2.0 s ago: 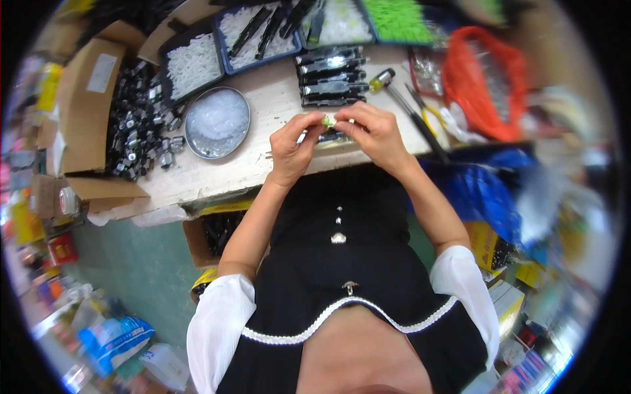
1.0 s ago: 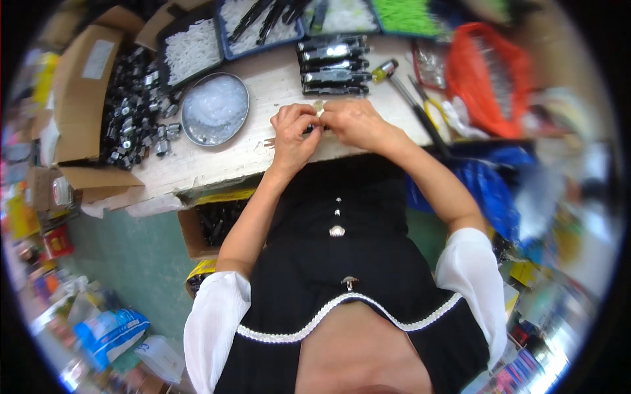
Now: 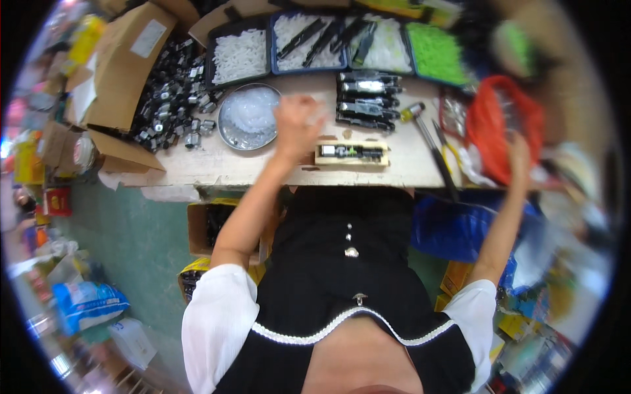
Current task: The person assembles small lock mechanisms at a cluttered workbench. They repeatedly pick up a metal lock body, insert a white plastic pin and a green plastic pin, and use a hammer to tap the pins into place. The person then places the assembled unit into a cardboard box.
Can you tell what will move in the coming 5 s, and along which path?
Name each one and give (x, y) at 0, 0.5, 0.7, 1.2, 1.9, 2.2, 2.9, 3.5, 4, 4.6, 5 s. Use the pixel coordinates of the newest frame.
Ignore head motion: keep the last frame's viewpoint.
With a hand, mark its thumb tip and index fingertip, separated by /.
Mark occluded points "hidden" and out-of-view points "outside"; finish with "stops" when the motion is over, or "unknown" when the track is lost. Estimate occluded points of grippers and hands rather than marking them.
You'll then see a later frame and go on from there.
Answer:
white plastic pin: hidden hidden (245, 43) (233, 77) (242, 122) (230, 125) (335, 135) (344, 142) (339, 145) (347, 148) hidden
thin metal spring: hidden hidden hidden hidden (502, 131) (476, 125) (363, 140) (359, 145) (375, 150) (367, 151) (366, 150)
left hand: (326, 118)/(322, 109) (260, 46)/(256, 43) (246, 39)/(245, 41) (234, 67)/(235, 66) (243, 130)/(244, 125) (232, 131)/(231, 127) (330, 127)/(332, 125) (338, 135)/(341, 133) (338, 140)/(337, 129) (348, 156)/(349, 139) (348, 156)/(348, 143)
right hand: (506, 137)/(512, 133) (510, 140)/(513, 139) (515, 139)/(517, 137) (512, 139)/(517, 141) (514, 124)/(510, 119) (486, 128)/(480, 119) (375, 142)/(372, 135) (370, 156)/(365, 144) (385, 155)/(385, 147) (379, 157)/(378, 149) (379, 155)/(378, 146)

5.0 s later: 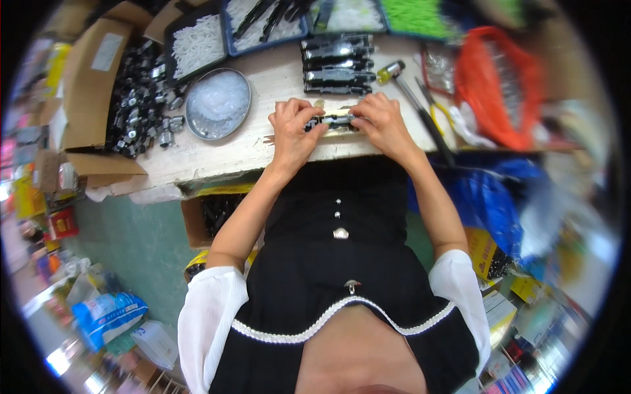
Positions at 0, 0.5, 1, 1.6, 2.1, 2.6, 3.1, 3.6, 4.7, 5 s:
yellow-faced hammer with black handle: (420, 109) (420, 109) (420, 109) (420, 109) (420, 109) (420, 109) (420, 109) (421, 112) (394, 141) (393, 141)
black lock cover: (323, 14) (323, 14) (323, 14) (324, 9) outside (327, 114) (323, 120) (330, 119) stops
left hand: (324, 129)/(321, 115) (323, 128)/(322, 125) (323, 129)/(323, 126) (324, 133)/(325, 127) (324, 129)/(324, 125) (295, 136)/(289, 117) (301, 134)/(297, 111) (302, 133)/(309, 116) (296, 127)/(327, 123) (299, 127)/(328, 122)
right hand: (357, 123)/(355, 113) (362, 122)/(354, 116) (362, 114)/(353, 111) (339, 7)/(318, 4) outside (327, 124)/(327, 105) (311, 131)/(306, 113) (396, 99)/(400, 87) (376, 128)/(382, 125) (372, 129)/(382, 128)

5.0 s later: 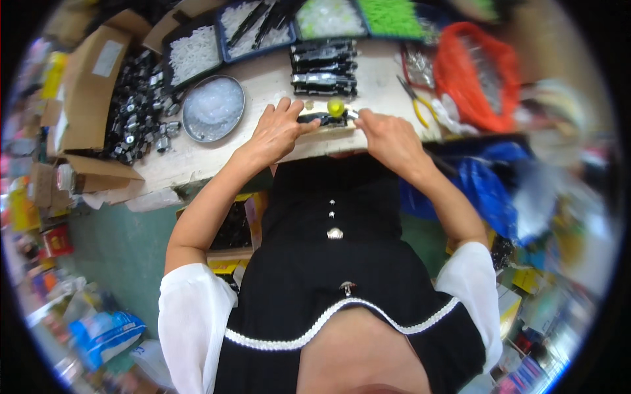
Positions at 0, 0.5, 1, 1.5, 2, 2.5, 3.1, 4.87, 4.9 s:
yellow-faced hammer with black handle: (379, 132) (370, 123) (344, 118) (337, 131) (410, 126) (413, 134) stops
black lock body: (320, 120) (320, 120) (320, 120) (320, 120) (321, 111) (326, 68) stops
black lock cover: (320, 118) (320, 118) (320, 118) (320, 118) (322, 110) (327, 68) stops
black lock body: hidden hidden hidden hidden hidden (291, 9) (303, 12) (306, 123) (307, 123)
black lock cover: hidden hidden hidden hidden hidden (279, 12) (301, 18) (308, 17) (308, 17)
small metal lock head: hidden hidden hidden hidden hidden (160, 147) (160, 147) (287, 126) (288, 126)
left hand: (290, 129)/(317, 123) (291, 126)/(307, 102) (292, 130)/(285, 90) (270, 147)/(254, 115) (305, 122)/(309, 100) (314, 79)/(319, 72) (178, 154)/(175, 150) (286, 121)/(284, 117) (293, 119)/(290, 116)
right hand: (359, 125)/(368, 124) (351, 114)/(357, 114) (325, 110)/(328, 107) (318, 133)/(322, 128) (400, 117)/(400, 108) (374, 76)/(372, 66) (308, 0)/(319, 5) (312, 118)/(309, 114) (312, 118)/(308, 115)

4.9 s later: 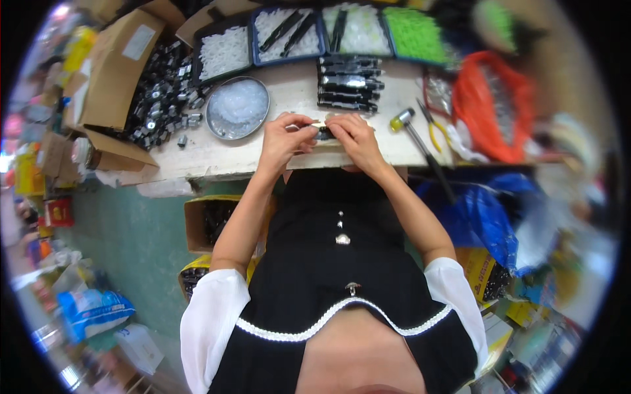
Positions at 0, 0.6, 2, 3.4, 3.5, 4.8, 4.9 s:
white plastic piece: hidden hidden (288, 35) (337, 120) (337, 120) (324, 128) (324, 129)
left hand: (314, 127)/(312, 124) (310, 133)/(307, 128) (289, 40)/(293, 34) (341, 136)/(341, 109) (341, 136)/(341, 109) (321, 126)/(321, 121) (318, 127)/(318, 122)
right hand: (332, 128)/(329, 125) (328, 131)/(329, 129) (437, 100)/(436, 96) (346, 121)/(345, 121) (346, 121)/(345, 121) (343, 130)/(344, 129) (341, 131)/(342, 129)

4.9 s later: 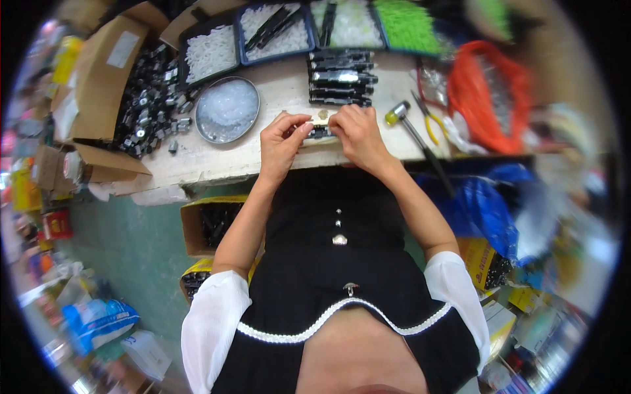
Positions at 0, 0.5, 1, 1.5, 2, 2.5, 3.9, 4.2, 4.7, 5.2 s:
small translucent plastic pin: hidden hidden hidden hidden (344, 23) (359, 113) (335, 113) (336, 117) (337, 118) (339, 123)
left hand: (311, 126)/(310, 120) (308, 129)/(307, 121) (315, 130)/(312, 118) (352, 42)/(344, 35) (345, 24)/(342, 22) (352, 111)/(359, 106) (334, 121)/(336, 121) (329, 118)/(331, 115) (329, 118)/(331, 118) (317, 115)/(321, 115)
right hand: (335, 128)/(335, 127) (325, 128)/(322, 126) (335, 121)/(331, 117) (358, 126)/(358, 123) (361, 128)/(362, 125) (366, 102)/(364, 97) (343, 116)/(344, 109) (342, 118)/(342, 111) (342, 123)/(344, 118) (343, 124)/(347, 121)

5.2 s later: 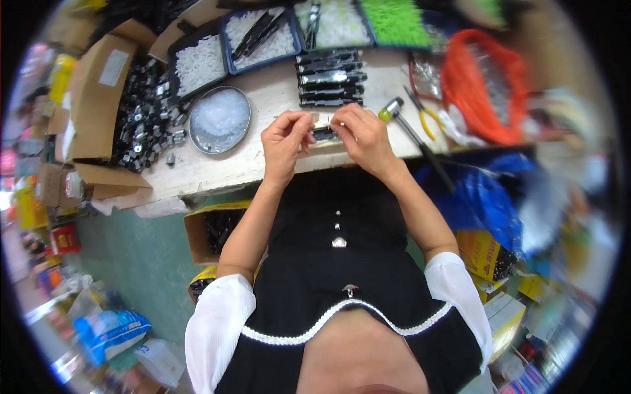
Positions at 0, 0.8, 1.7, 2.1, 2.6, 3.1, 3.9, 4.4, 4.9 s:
small translucent plastic pin: (329, 126) (316, 132) hidden hidden hidden hidden hidden hidden hidden
left hand: (308, 119)/(311, 119) (310, 140)/(308, 133) (306, 138)/(307, 131) (315, 141)/(312, 128) (316, 140)/(313, 132) (316, 142)/(314, 133) (338, 94)/(335, 86) (385, 28)/(384, 25) (387, 10)/(387, 10)
right hand: (334, 126)/(337, 123) (324, 131)/(324, 128) (325, 134)/(321, 132) (328, 137)/(320, 133) (335, 131)/(326, 127) (365, 112)/(360, 108) (433, 97)/(431, 94) (426, 91)/(424, 89) (429, 84)/(423, 79)

